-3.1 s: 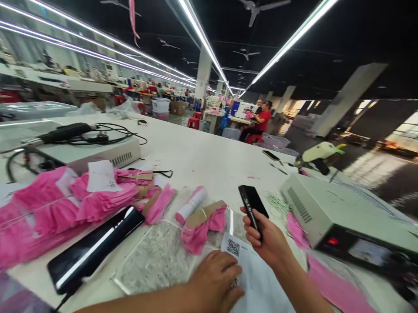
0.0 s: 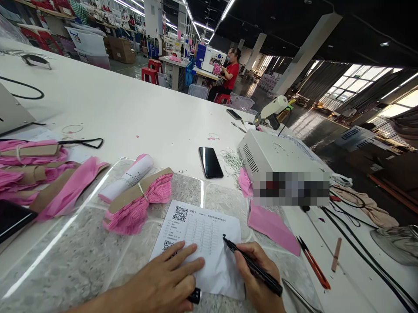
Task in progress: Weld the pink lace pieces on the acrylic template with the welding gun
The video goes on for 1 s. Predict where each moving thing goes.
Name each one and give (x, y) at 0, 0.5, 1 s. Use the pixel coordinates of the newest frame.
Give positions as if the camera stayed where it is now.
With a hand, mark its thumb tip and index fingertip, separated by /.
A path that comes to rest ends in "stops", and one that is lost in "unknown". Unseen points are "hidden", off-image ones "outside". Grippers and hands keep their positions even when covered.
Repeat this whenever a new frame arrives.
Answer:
black marker pen: (253, 265) (264, 266) (260, 269)
right hand: (236, 253)/(235, 252) (246, 249)/(245, 254) (243, 252)/(241, 255)

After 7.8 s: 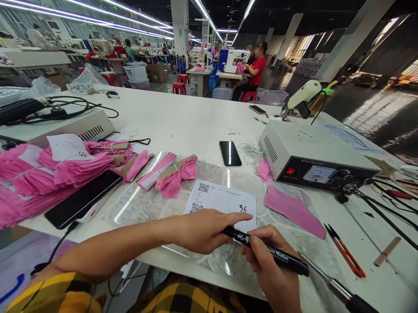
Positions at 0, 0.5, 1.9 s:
black marker pen: (268, 250) (270, 259) (179, 147)
left hand: (232, 240)/(255, 216) (243, 272)/(260, 223) (189, 141)/(191, 142)
right hand: (253, 235)/(249, 242) (257, 239)/(253, 259) unknown

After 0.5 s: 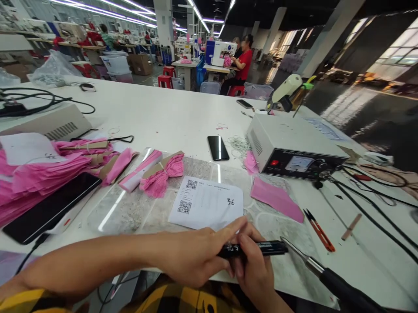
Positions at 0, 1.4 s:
black marker pen: (253, 250) (163, 146)
left hand: (227, 266)/(244, 216) (174, 139)/(176, 140)

